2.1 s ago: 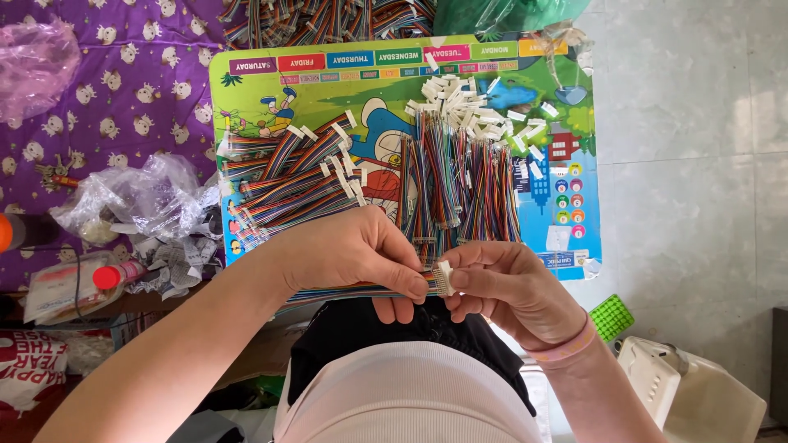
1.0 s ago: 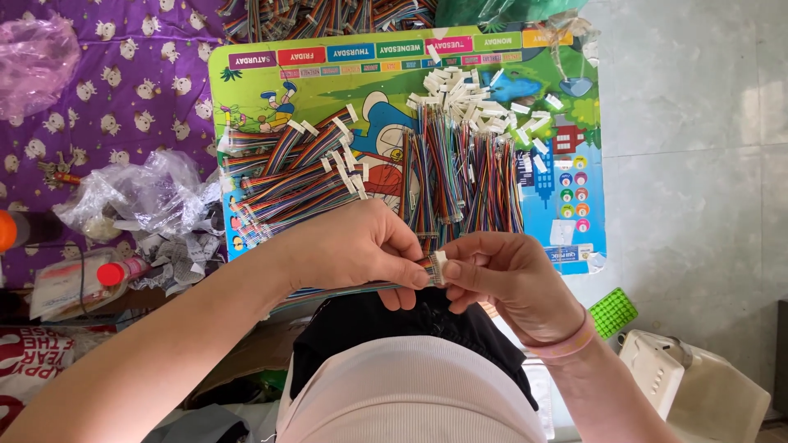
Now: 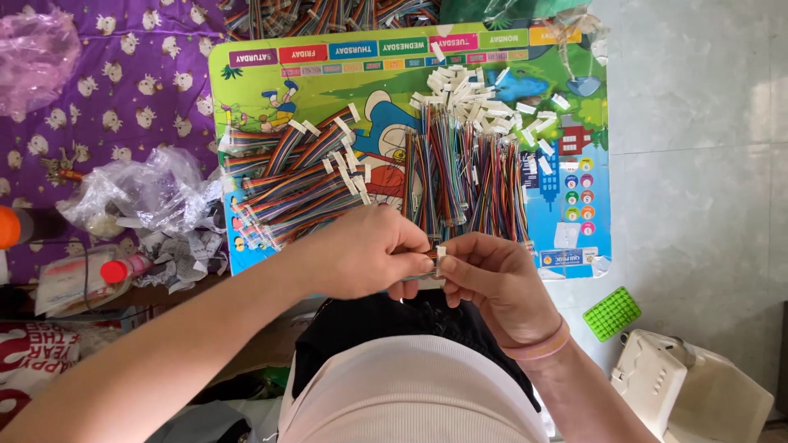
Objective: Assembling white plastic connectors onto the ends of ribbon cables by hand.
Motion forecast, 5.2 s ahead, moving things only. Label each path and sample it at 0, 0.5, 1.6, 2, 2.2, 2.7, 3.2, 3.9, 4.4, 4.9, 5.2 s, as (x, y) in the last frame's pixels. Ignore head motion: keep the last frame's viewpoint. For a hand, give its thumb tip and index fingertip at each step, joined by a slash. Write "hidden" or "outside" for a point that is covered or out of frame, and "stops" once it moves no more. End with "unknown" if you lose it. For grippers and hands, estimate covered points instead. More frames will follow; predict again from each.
handful of white plastic connectors: hidden hidden (498, 80) (518, 60) (554, 90) (479, 235) (472, 264) (477, 258) (482, 253) (484, 243) (479, 249)
rainbow ribbon cable: hidden hidden hidden hidden hidden (446, 155) (440, 151) (416, 192) (412, 278) (389, 274) (379, 271)
left hand: (428, 269)/(418, 294) (422, 263)/(406, 278) (396, 203)/(395, 191) (454, 210)/(457, 199) (445, 183)/(450, 178) (442, 211)/(456, 195) (446, 197)/(457, 176) (407, 131)/(426, 140) (470, 220)/(465, 243) (444, 228)/(444, 235) (427, 237)/(438, 245)
right hand: (441, 264)/(437, 259) (434, 257)/(431, 253) (466, 85)/(470, 90) (505, 41)/(497, 59) (554, 59)/(540, 67) (450, 201)/(447, 227) (449, 233)/(469, 258) (445, 264)/(427, 279) (464, 188)/(447, 190) (469, 189)/(435, 197) (463, 225)/(435, 201)

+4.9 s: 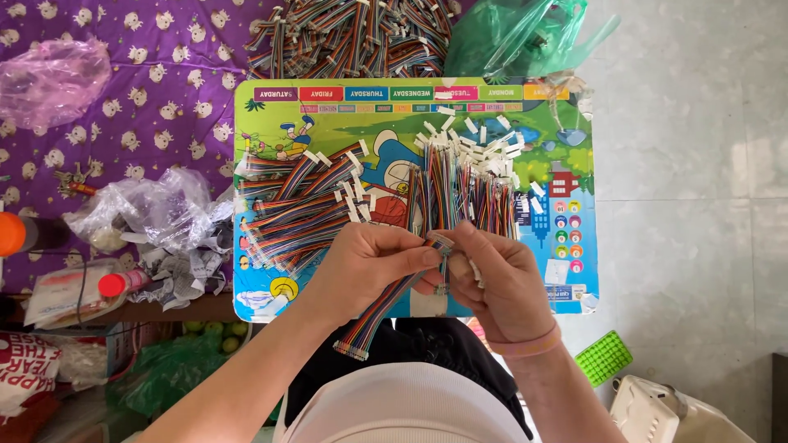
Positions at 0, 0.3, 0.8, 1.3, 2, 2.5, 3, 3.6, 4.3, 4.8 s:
handful of white plastic connectors: (475, 276) (471, 281) (476, 313) (489, 312) (495, 318) (486, 294) (479, 290) (469, 303) (468, 293) (470, 288)
rainbow ribbon cable: (388, 299) (378, 297) (376, 308) (363, 301) (362, 304) (363, 303) (367, 307) (364, 310) (367, 305) (374, 285)
white plastic connector: hidden (450, 255) (435, 274) (442, 289) (444, 295) (441, 296) (439, 289) (430, 304) (430, 295) (435, 286)
left hand: (440, 259)/(440, 266) (425, 266)/(434, 274) (436, 292)/(437, 303) (427, 301)/(422, 311) (425, 306)/(422, 317) (423, 306)/(421, 317) (425, 304)/(423, 316) (415, 312)/(411, 332) (411, 292)/(404, 317) (425, 288)/(408, 310)
right hand: (464, 226)/(433, 231) (457, 258)/(433, 236) (443, 288)/(433, 274) (455, 294)/(442, 282) (453, 297)/(439, 286) (447, 300)/(436, 290) (441, 293)/(436, 286) (429, 307)/(426, 299) (431, 297)/(430, 293) (435, 290)/(434, 286)

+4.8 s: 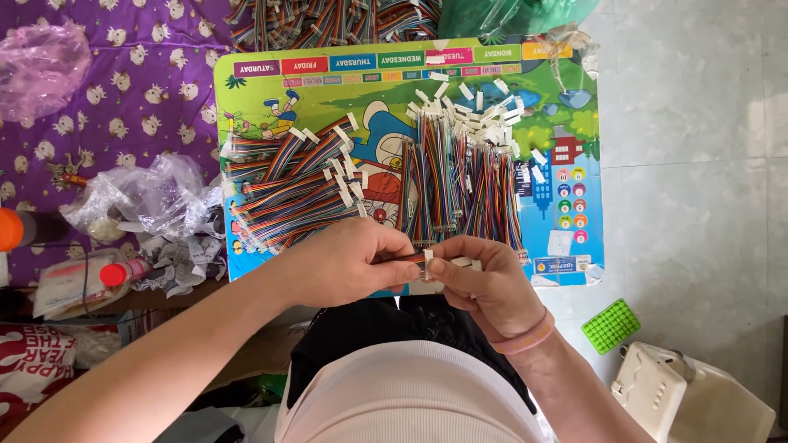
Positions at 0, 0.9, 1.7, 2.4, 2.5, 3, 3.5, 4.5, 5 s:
handful of white plastic connectors: (464, 263) (479, 287) (482, 286) (497, 250) hidden hidden hidden hidden hidden
rainbow ribbon cable: (363, 265) (359, 234) (363, 234) (302, 219) hidden hidden hidden hidden hidden
white plastic connector: (428, 263) (440, 243) (440, 248) (362, 210) hidden hidden hidden hidden hidden
rainbow ribbon cable: hidden hidden hidden hidden hidden (424, 198) (436, 195) (432, 210) (435, 210)
left hand: (416, 266)/(398, 289) (425, 258)/(410, 250) (432, 255)/(419, 222) (353, 207)/(348, 195) (379, 215)/(377, 212) (421, 198)/(422, 206) (460, 215)/(466, 209) (456, 244)/(464, 244) (448, 260)/(461, 258)
right hand: (428, 267)/(427, 263) (441, 249)/(436, 245) (442, 251)/(438, 245) (492, 210)/(471, 230) (476, 225)/(463, 237) (437, 240)/(431, 243) (445, 254)/(454, 271) (439, 281)/(455, 301) (446, 280)/(453, 299)

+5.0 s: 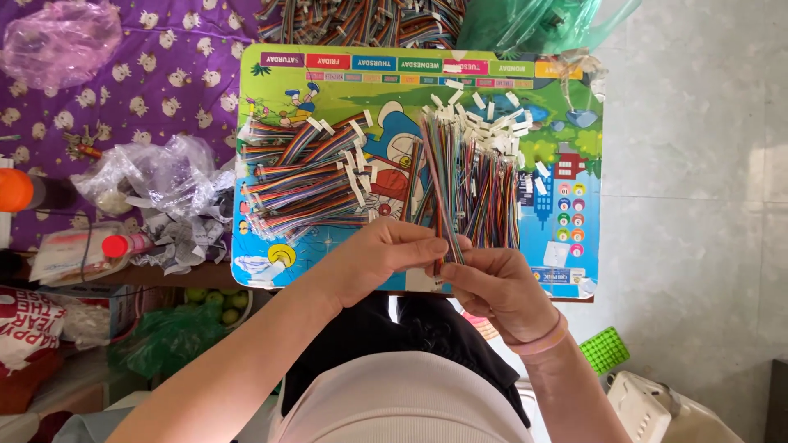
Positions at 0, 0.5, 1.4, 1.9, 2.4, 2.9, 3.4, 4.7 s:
handful of white plastic connectors: hidden hidden hidden hidden hidden hidden (476, 266) (485, 296)
rainbow ribbon cable: (441, 199) (424, 206) (411, 215) (402, 292) (401, 287) (387, 279) (376, 283) (360, 283)
white plastic connector: hidden hidden hidden hidden hidden hidden (454, 236) (441, 274)
left hand: (450, 245)/(462, 245) (424, 191)/(437, 185) (400, 149)/(419, 151) (461, 253)/(453, 266) (460, 243)/(458, 255) (449, 244)/(449, 246) (428, 258)/(435, 263) (424, 286)/(421, 290)
right hand: (445, 270)/(450, 288) (431, 280)/(436, 295) (429, 286)/(422, 302) (466, 218)/(451, 225) (464, 219)/(449, 214) (456, 221)/(445, 223) (460, 242)/(445, 222) (448, 279)/(437, 261)

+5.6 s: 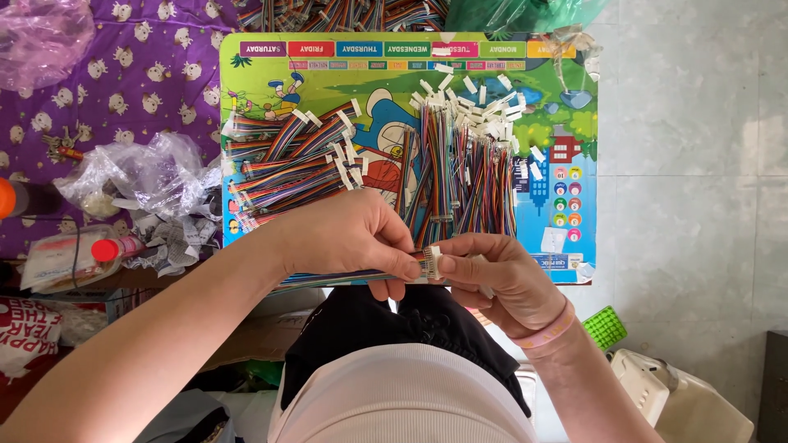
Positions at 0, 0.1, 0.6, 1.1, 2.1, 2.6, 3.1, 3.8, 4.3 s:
handful of white plastic connectors: (483, 278) (483, 262) (481, 262) (484, 262) (479, 271) (479, 268) (481, 251) (469, 250) (462, 249)
rainbow ribbon cable: (353, 276) (354, 272) (356, 278) (353, 287) (356, 282) (368, 279) (379, 251) (371, 247) (373, 247)
white plastic connector: (435, 262) (437, 263) (437, 267) (438, 266) (433, 271) (435, 267) (440, 243) (431, 241) (422, 248)
left hand: (417, 273)/(419, 279) (418, 273)/(421, 280) (420, 279)/(421, 285) (426, 283)/(423, 290) (426, 284)/(426, 289) (420, 272)/(415, 298) (426, 249)/(402, 267) (417, 249)/(392, 262) (411, 246)/(392, 257)
right hand: (441, 268)/(428, 252) (443, 269)/(432, 253) (440, 272)/(434, 263) (439, 271)/(433, 262) (434, 273)/(433, 266) (436, 269)/(433, 262) (440, 251)/(438, 246) (431, 245)/(428, 241) (421, 251)/(422, 246)

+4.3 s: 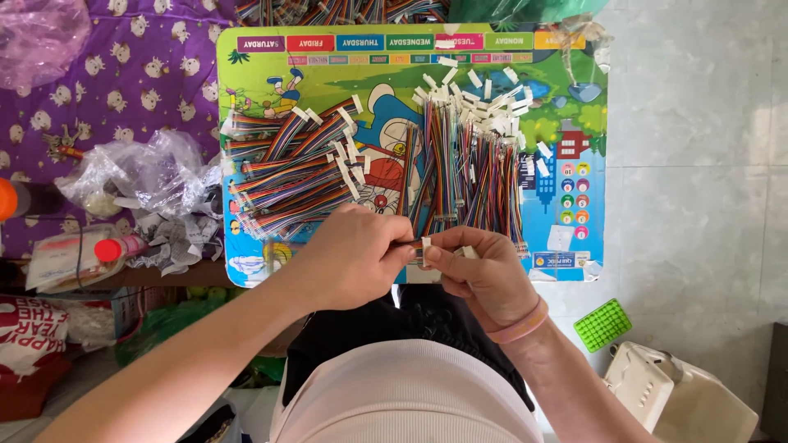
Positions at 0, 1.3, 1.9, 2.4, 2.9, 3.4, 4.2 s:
white plastic connector: (426, 251) (358, 204) hidden hidden hidden hidden hidden
rainbow ribbon cable: hidden (440, 188) (420, 191) (416, 270) (410, 297) (404, 303) (395, 297)
left hand: (415, 251)/(396, 262) (438, 206)/(433, 211) (434, 161)/(445, 167) (459, 246)/(466, 239) (454, 270)/(455, 272) (451, 278)/(455, 278) (457, 252)/(457, 264)
right hand: (425, 255)/(426, 249) (445, 213)/(443, 217) (435, 255)/(439, 262) (476, 200)/(449, 207) (467, 218)/(448, 231) (460, 227)/(441, 242) (466, 210)/(442, 219)

